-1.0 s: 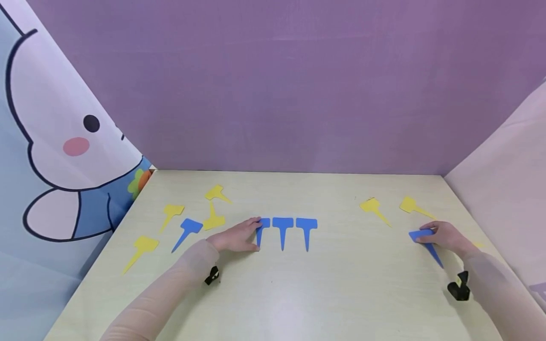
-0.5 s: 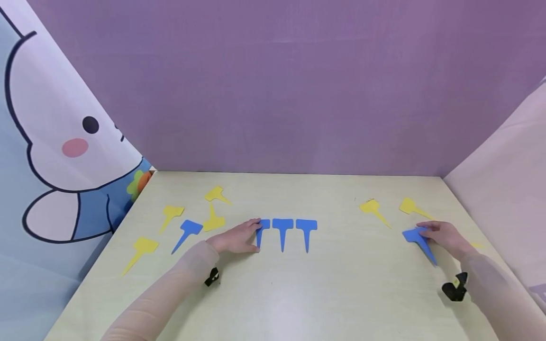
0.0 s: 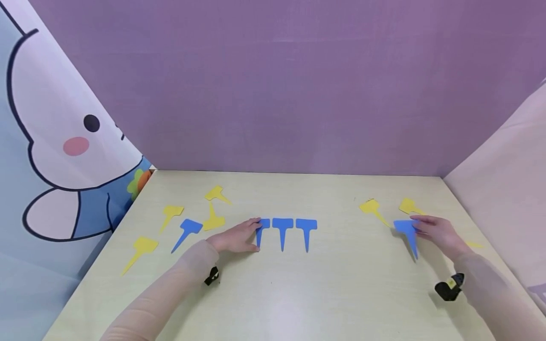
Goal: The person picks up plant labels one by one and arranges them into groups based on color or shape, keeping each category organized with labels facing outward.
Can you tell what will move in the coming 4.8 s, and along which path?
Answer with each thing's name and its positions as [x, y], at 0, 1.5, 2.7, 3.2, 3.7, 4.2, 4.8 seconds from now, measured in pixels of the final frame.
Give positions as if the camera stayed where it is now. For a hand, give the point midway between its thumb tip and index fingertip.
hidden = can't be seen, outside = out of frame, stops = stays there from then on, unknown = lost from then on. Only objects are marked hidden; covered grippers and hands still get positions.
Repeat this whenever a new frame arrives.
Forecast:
blue T-shaped plant label: [407, 229] [353, 222] [333, 225] stops
right hand: [411, 220] [362, 215] [340, 218] [336, 219] [333, 222] [334, 221] [339, 219]

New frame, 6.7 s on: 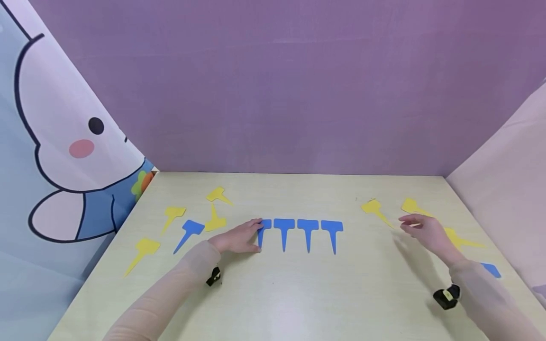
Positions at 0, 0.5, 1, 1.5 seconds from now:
right hand: [400, 223] [421, 225] [437, 233] [460, 240]

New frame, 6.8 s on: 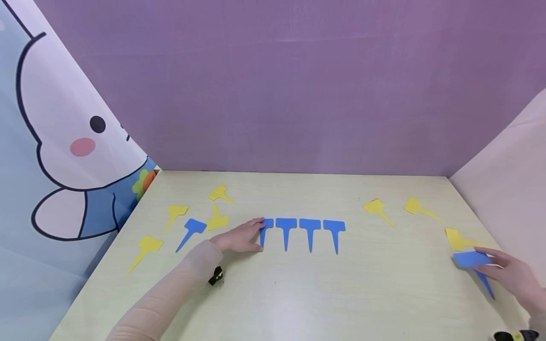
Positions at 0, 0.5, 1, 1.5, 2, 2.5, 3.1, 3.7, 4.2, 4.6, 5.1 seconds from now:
blue T-shaped plant label: hidden hidden hidden [407, 237] [388, 232] [376, 229] [369, 227] [364, 228] stops

